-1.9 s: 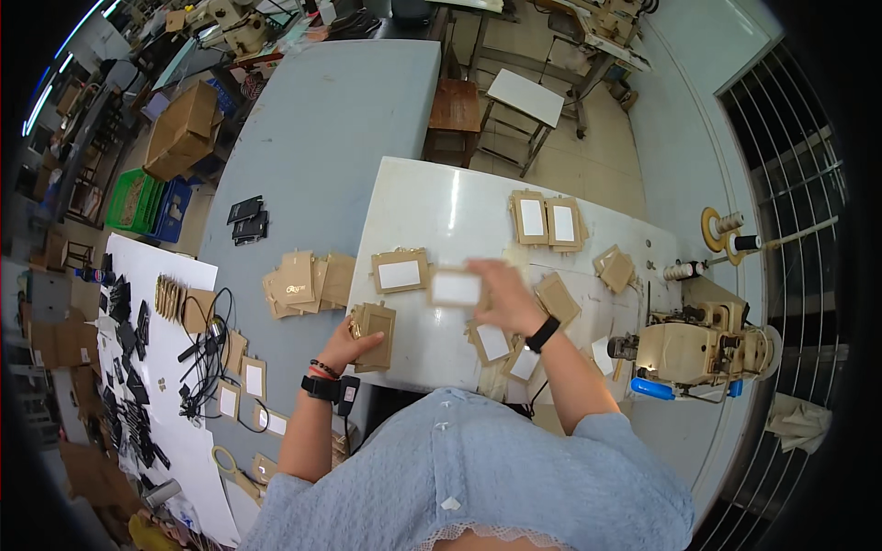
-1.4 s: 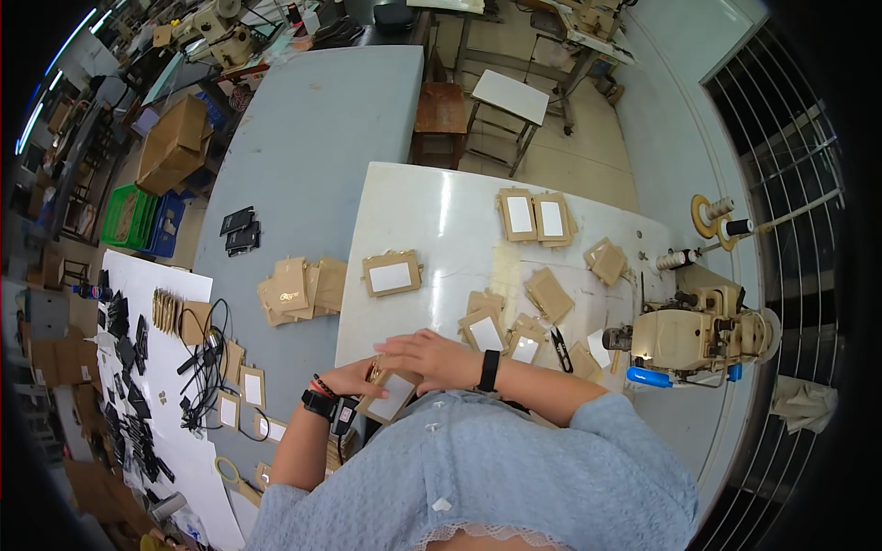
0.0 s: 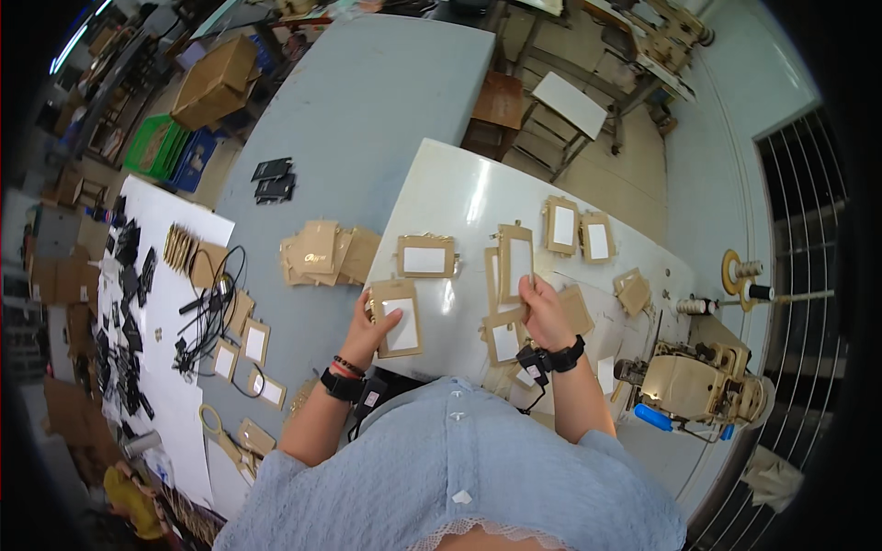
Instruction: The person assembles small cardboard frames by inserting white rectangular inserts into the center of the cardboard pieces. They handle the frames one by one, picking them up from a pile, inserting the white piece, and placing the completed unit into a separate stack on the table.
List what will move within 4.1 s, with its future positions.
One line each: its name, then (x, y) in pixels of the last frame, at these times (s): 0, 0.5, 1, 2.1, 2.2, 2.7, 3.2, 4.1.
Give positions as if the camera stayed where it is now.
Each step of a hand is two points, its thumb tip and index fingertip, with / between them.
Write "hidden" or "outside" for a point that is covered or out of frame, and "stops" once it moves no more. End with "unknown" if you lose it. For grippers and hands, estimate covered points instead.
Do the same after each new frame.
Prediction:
stack of tan card holders: (394, 318) (402, 328) (382, 310) (384, 303) (374, 306) (403, 323) (417, 312) (329, 383)
small bunch of tan card holders: (513, 267) (439, 292) (482, 314) (410, 296) (430, 285) (419, 333) (421, 313) hidden
left hand: (398, 313)/(373, 290) (414, 323)/(380, 288) (372, 302)/(355, 278) (384, 305)/(347, 273) (376, 306)/(339, 275) (410, 328)/(371, 289) (425, 338)/(381, 297) (359, 389)/(316, 375)
right hand: (526, 277)/(510, 276) (467, 296)/(448, 295) (494, 308)/(490, 283) (434, 302)/(438, 277) (455, 299)/(461, 274) (432, 327)/(423, 315) (435, 317)/(435, 288) (347, 392)/(340, 360)

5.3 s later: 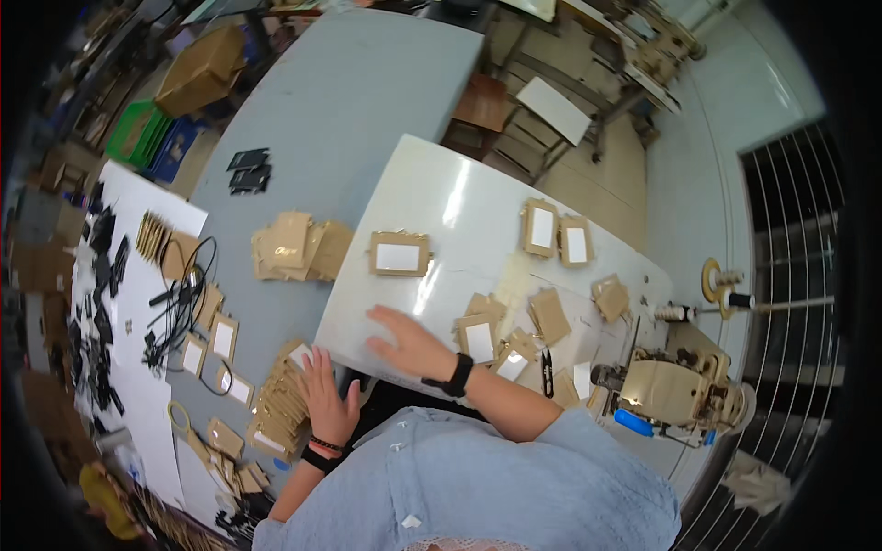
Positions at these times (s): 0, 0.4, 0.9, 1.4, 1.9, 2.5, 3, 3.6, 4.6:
stack of tan card holders with white inserts: (540, 227) (543, 228) (428, 311) (409, 304) (435, 291) (395, 315) (402, 319) (389, 313) (404, 304)
tan card holder with white insert: hidden hidden (552, 232) (547, 240) (448, 272) (433, 288) (410, 322) (399, 312) hidden
tan card holder with white insert: hidden hidden hidden hidden (545, 229) (545, 229) (545, 229) (532, 237) (423, 303)
left hand: (354, 384)/(326, 353) (424, 350)/(426, 336) (424, 301)/(434, 286) (396, 288)/(410, 275) (434, 340)/(423, 292) (361, 276)/(398, 266) (396, 298)/(404, 274) (373, 283)/(396, 272) (406, 282)/(418, 259)
right hand: (367, 346)/(368, 315) (524, 244)/(562, 232) (463, 307)/(487, 262) (526, 251)/(561, 240) (432, 293)/(440, 271) (419, 315)/(444, 278) (438, 291)/(454, 274) (523, 258)/(538, 247) (427, 329)/(438, 288)

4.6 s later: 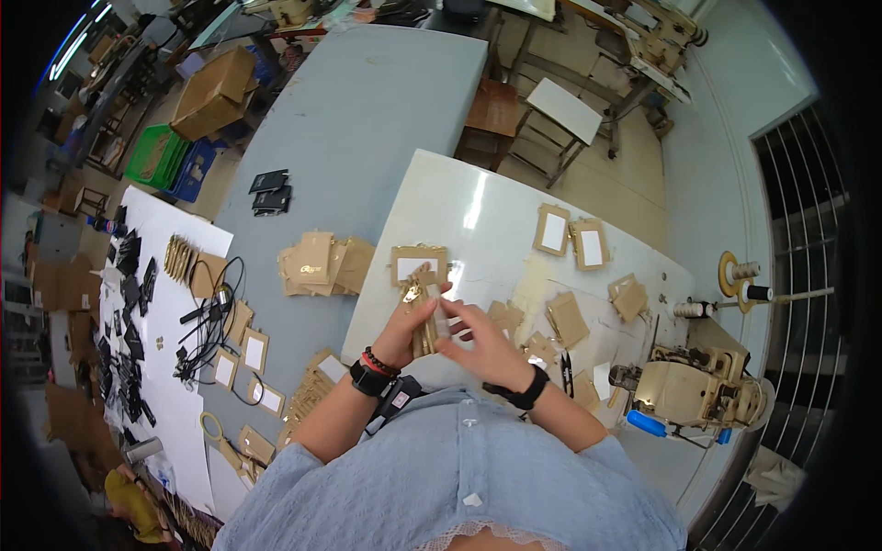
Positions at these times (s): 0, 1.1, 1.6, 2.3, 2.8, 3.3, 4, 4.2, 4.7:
stack of tan card holders with white inserts: (420, 317) (412, 312) (404, 333) (401, 345) (396, 371) (384, 369) (371, 364) (372, 360) (376, 347)
tan card holder with white insert: (436, 317) (435, 308) (424, 333) hidden hidden hidden hidden hidden hidden
tan card holder with white insert: (553, 230) (553, 230) (546, 222) (415, 354) (405, 379) (393, 372) hidden hidden hidden
tan card holder with white insert: (590, 245) (590, 245) (590, 245) (590, 245) (590, 245) (561, 244) (377, 368) (378, 365) (380, 349)
tan card holder with white insert: hidden hidden hidden hidden hidden (593, 239) (592, 236) (587, 236) (460, 269)
left hand: (421, 296)/(432, 272) (415, 296)/(428, 285) (392, 318)/(410, 292) (390, 319)/(415, 324) (371, 370)/(420, 330) (361, 363)/(406, 329) (348, 355)/(386, 326) (350, 351)/(387, 324) (353, 332)/(392, 314)
right hand: (444, 339)/(452, 298) (435, 328)/(446, 302) (524, 234)/(557, 229) (444, 362)/(423, 335) (547, 252)/(565, 235) (546, 260)/(576, 235) (567, 245)/(598, 229) (570, 254)/(606, 238) (473, 293)/(475, 255)

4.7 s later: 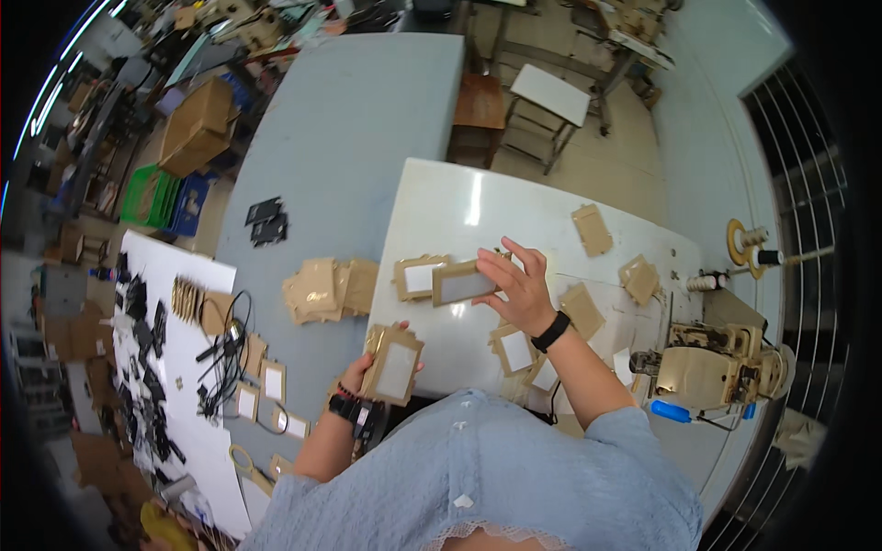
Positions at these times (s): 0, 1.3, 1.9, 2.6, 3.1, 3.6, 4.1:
stack of tan card holders with white inserts: (391, 365) (402, 381) (393, 379) (392, 380) (385, 386) (392, 374) (409, 383)
tan card holder with white insert: (466, 282) (408, 389) (397, 386) (395, 385) (389, 390) (397, 380) hidden
tan card holder: (593, 230) (580, 219) (439, 282) stops
tan card holder with white insert: hidden (587, 225) (587, 225) (587, 225) (587, 225) (572, 222) (418, 398)
left hand: (367, 355)/(403, 329) (371, 380)/(424, 340) (364, 375)/(414, 339) (363, 373)/(414, 342) (352, 378)/(402, 343) (359, 366)/(409, 331) (389, 380)/(425, 347)
right hand: (482, 300)/(480, 264) (578, 235)/(582, 226) (449, 289)/(449, 280) (415, 304)/(417, 284) (550, 238)/(572, 229) (571, 242)/(582, 232) (433, 380)/(428, 360)

